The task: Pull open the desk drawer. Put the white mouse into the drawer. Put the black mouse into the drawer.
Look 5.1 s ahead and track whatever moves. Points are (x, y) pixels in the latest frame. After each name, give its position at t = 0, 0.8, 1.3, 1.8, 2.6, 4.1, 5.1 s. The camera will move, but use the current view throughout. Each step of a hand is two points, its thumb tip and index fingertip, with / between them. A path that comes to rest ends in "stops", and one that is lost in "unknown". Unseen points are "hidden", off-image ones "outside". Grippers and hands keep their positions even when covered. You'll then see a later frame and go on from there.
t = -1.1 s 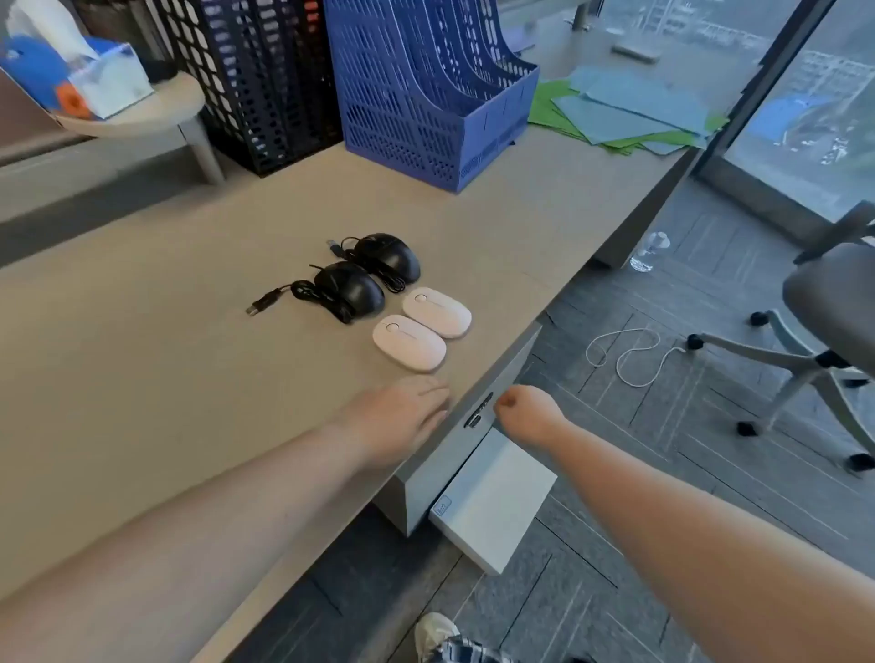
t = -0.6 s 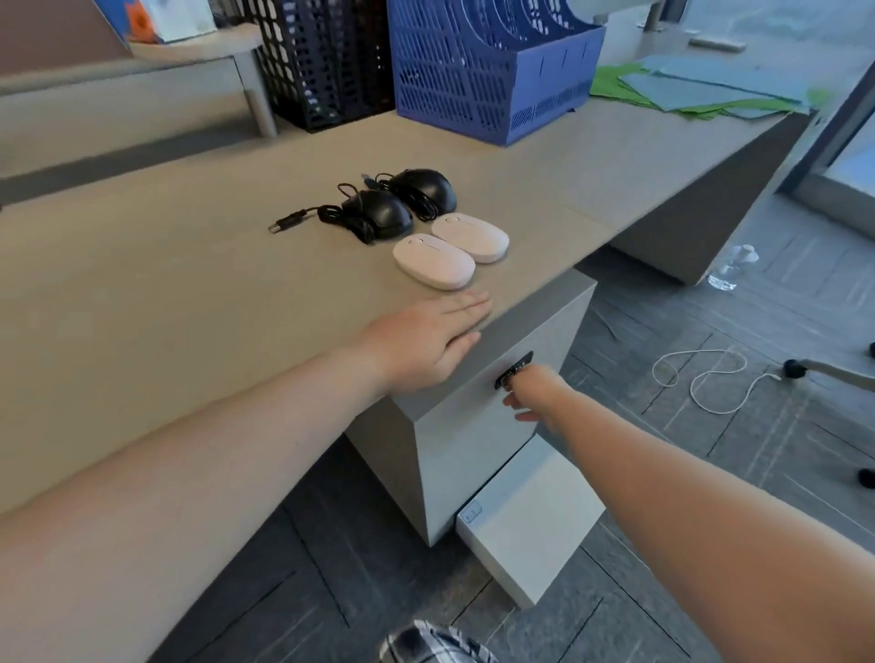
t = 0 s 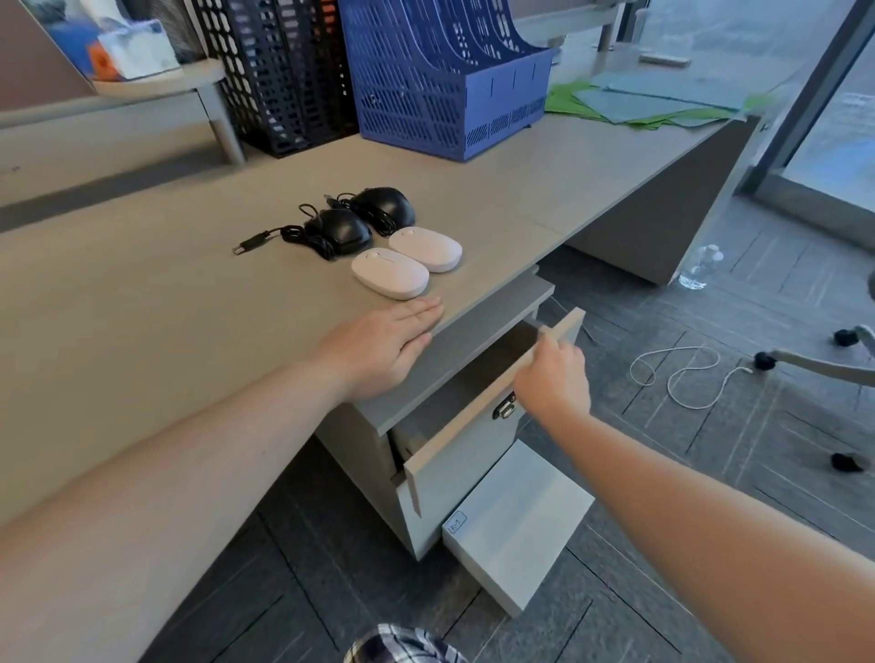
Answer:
wooden desk drawer: (492, 407) (535, 456) (538, 465) stops
white wireless mouse: (390, 273) (390, 273) (390, 273) (399, 271) (492, 306) (508, 438) (494, 425)
white wireless mouse: (425, 249) (425, 249) (425, 249) (425, 249) (536, 282) (534, 410) (527, 405)
left hand: (426, 332)/(444, 300) (434, 360)/(428, 315) (432, 338)/(427, 338) (436, 284)/(379, 236) (531, 319)/(465, 277) (505, 379)/(499, 376) (311, 250)/(351, 201)
right hand: (534, 366)/(529, 363) (595, 417)/(614, 440) (602, 408)/(610, 425) (452, 249)/(462, 227) (527, 297)/(561, 294) (530, 359)/(538, 362) (365, 217)/(387, 175)

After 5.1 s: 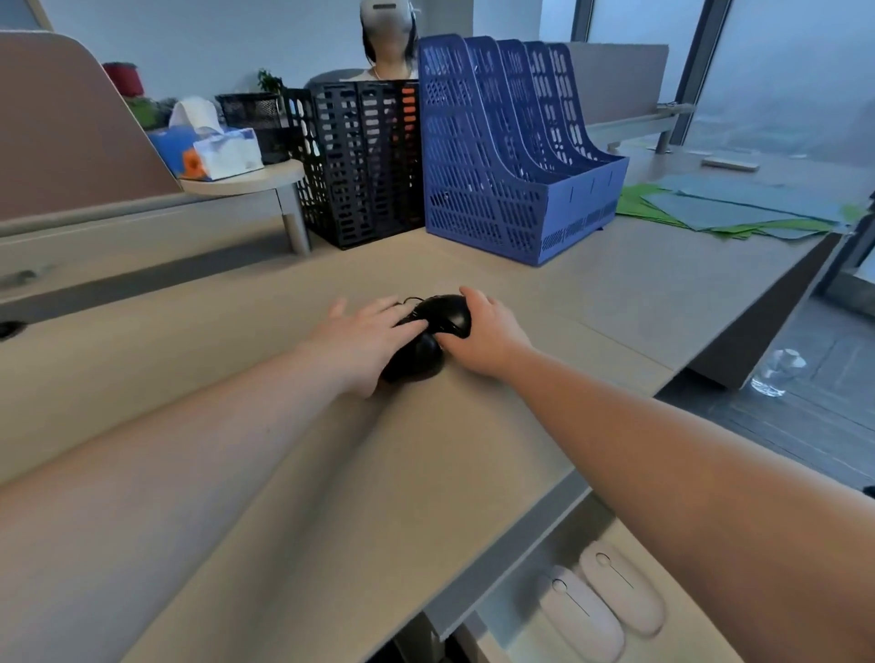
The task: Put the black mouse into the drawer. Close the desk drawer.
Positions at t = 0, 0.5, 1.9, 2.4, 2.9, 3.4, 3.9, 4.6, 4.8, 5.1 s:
wooden desk drawer: (602, 601) (602, 601) (602, 601) (602, 601) (602, 601) (602, 601) (616, 645) (557, 571) (548, 561) (535, 538)
black wired mouse: (412, 355) (416, 380) outside outside outside outside outside outside hidden hidden
black wired mouse: (444, 316) (455, 330) (714, 649) outside outside outside outside outside hidden hidden
left hand: (374, 369)/(423, 314) (380, 397)/(437, 356) outside outside outside outside (638, 549)/(641, 463) (490, 416)/(448, 373) stops
right hand: (437, 332)/(463, 286) (451, 348)/(469, 317) outside/(734, 629) outside/(707, 629) outside/(696, 600) (738, 659)/(734, 636) outside (687, 549)/(668, 540) (649, 537)/(640, 505) (620, 520)/(610, 494)

